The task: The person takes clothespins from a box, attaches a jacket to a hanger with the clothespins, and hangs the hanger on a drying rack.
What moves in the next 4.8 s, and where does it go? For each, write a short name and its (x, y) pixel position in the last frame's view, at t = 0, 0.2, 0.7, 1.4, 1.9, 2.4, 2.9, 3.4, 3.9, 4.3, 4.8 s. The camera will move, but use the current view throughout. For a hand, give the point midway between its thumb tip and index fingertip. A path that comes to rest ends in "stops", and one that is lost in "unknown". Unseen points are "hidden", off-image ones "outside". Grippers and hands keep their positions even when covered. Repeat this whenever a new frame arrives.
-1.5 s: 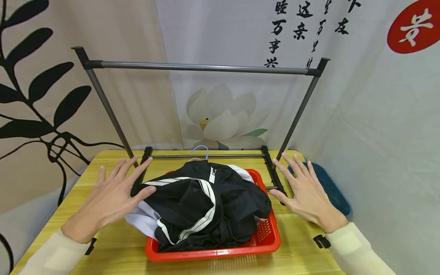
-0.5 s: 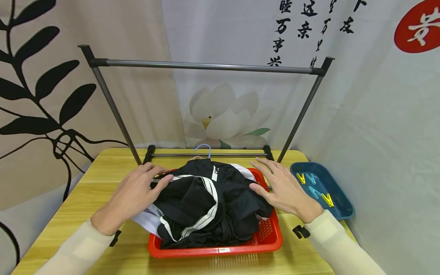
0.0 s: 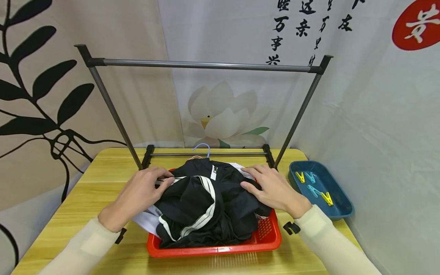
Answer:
black zip jacket on a blue hanger: (209, 202) (209, 202) (209, 202) (211, 200) (212, 197) (214, 192) (213, 190) (215, 188) stops
left hand: (170, 179) (171, 180) (169, 177) (165, 174) (161, 172) (154, 164) (149, 159) (172, 163) (181, 193) (168, 190) (171, 151)
right hand: (237, 177) (236, 179) (235, 186) (241, 180) (245, 170) (251, 163) (252, 158) (253, 154) (259, 151) (261, 150) (259, 153)

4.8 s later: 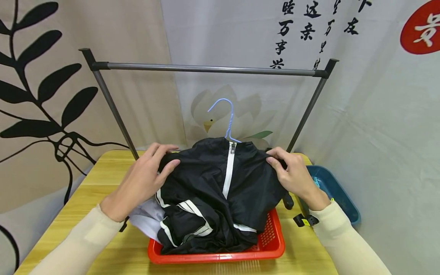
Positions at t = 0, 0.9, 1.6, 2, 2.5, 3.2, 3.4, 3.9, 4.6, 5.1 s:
left hand: (174, 156) (167, 162) (165, 158) (171, 162) (173, 164) (170, 165) (170, 165) (168, 166) (167, 168) (167, 169)
right hand: (262, 158) (256, 153) (264, 155) (262, 157) (261, 159) (265, 159) (269, 158) (284, 157) (295, 162) (298, 166)

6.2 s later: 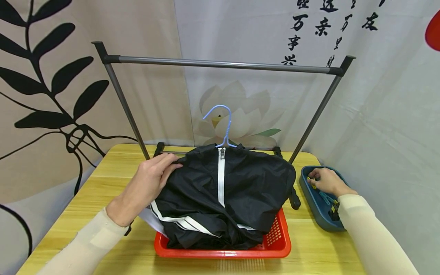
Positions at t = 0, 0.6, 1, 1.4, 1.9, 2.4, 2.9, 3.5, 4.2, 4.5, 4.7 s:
yellow clothespin: (312, 183) (310, 181) (311, 181) (313, 179) (317, 172) (314, 168) (309, 164) (273, 165) (233, 156) (215, 157) (203, 157)
right hand: (305, 180) (306, 181) (307, 181) (308, 180) (310, 173) (306, 168) (301, 161) (265, 164) (226, 158) (206, 158) (194, 158)

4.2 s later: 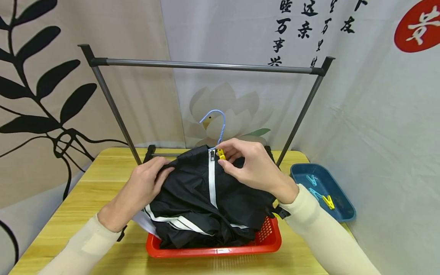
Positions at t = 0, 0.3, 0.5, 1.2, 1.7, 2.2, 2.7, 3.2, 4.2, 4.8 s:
yellow clothespin: (221, 154) (202, 155) (191, 155) (177, 162) (175, 162) (175, 163) (174, 163) (173, 163) (169, 163) (168, 163)
left hand: (169, 168) (169, 169) (170, 169) (172, 168) (168, 169) (168, 171) (171, 171) (168, 171) (165, 172) (161, 174)
right hand: (215, 157) (195, 157) (184, 158) (172, 160) (170, 163) (169, 164) (184, 170) (208, 171) (274, 157) (290, 162)

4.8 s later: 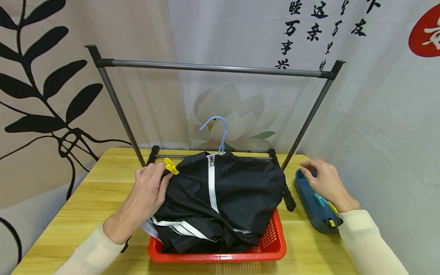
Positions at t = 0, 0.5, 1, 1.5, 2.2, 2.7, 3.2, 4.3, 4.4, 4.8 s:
light blue clothespin: (320, 199) (320, 199) (320, 199) (319, 200) (317, 197) (313, 189) (311, 183) (304, 174) (304, 173) (300, 169)
right hand: (296, 167) (307, 185) (309, 194) (310, 195) (311, 194) (306, 188) (303, 183) (298, 175) (297, 174) (294, 170)

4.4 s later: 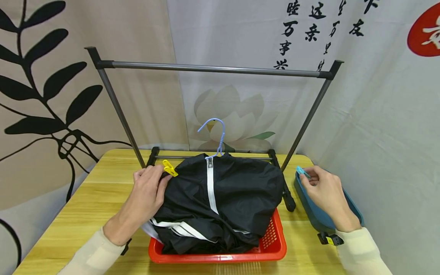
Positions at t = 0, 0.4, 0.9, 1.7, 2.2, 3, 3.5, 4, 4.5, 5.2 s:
light blue clothespin: (302, 172) (298, 168) (292, 165) (284, 163) (273, 160) (267, 161) (265, 162) (266, 162) (266, 166) (264, 167)
right hand: (297, 174) (293, 170) (289, 167) (283, 164) (273, 162) (269, 157) (267, 158) (267, 158) (265, 162) (262, 166)

